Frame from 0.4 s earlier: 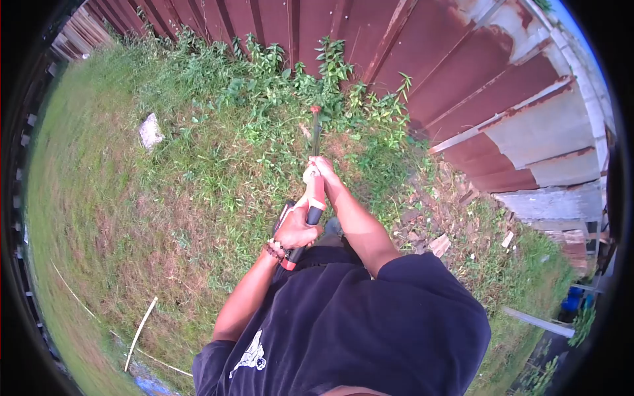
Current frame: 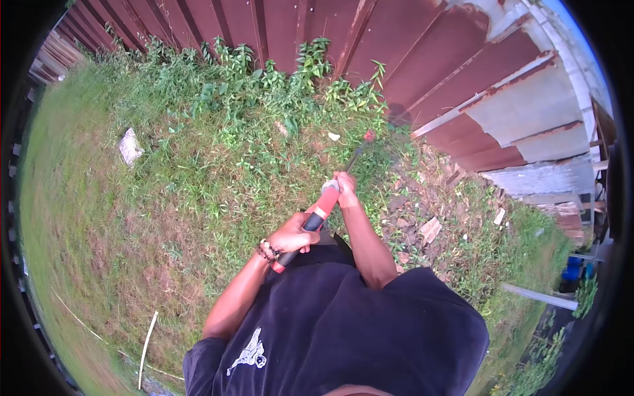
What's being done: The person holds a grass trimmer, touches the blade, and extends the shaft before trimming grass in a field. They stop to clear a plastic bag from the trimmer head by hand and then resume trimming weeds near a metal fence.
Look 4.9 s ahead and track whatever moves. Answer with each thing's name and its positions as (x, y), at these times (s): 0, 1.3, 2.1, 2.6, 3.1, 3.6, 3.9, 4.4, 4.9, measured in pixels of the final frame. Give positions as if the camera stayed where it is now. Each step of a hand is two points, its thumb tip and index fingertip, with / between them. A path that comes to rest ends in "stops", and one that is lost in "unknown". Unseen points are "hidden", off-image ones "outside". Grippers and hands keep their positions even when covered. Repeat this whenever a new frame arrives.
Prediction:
red and black grass trimmer: (330, 197) (288, 169) (200, 179) (175, 190) (135, 176) (130, 161) (132, 160) (110, 174) (96, 183)
left hand: (319, 238)/(320, 232) (284, 206)/(288, 181) (203, 214)/(203, 203) (159, 229)/(162, 223) (122, 206)/(125, 199) (108, 193)/(116, 176) (103, 190)/(111, 176) (86, 199)/(90, 194) (78, 204)/(82, 198)
right hand: (335, 170)/(334, 173) (288, 143)/(288, 147) (197, 151)/(199, 157) (187, 164)/(188, 167) (145, 153)/(146, 153) (147, 137)/(145, 140) (156, 134)/(154, 137) (129, 154)/(128, 157) (107, 163)/(107, 165)

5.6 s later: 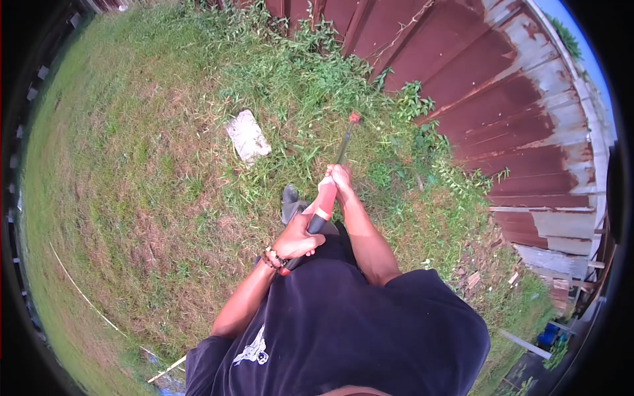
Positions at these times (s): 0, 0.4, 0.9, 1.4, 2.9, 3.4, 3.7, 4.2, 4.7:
red and black grass trimmer: (327, 195) (275, 137) (308, 129) (254, 104) (220, 70) (237, 62) (260, 72) (235, 68) (259, 69)
left hand: (322, 239)/(323, 226) (283, 168)/(278, 160) (293, 150)/(307, 123) (231, 118)/(233, 116) (203, 72)/(206, 73) (216, 64)/(224, 59) (213, 72)/(238, 69) (209, 66)/(217, 63) (235, 72)/(243, 68)
right hand: (331, 164)/(328, 166) (272, 118)/(271, 120) (316, 114)/(312, 115) (267, 95)/(265, 97) (227, 68)/(226, 70) (250, 55)/(247, 58) (282, 67)/(279, 69) (248, 67)/(247, 68) (271, 65)/(268, 65)

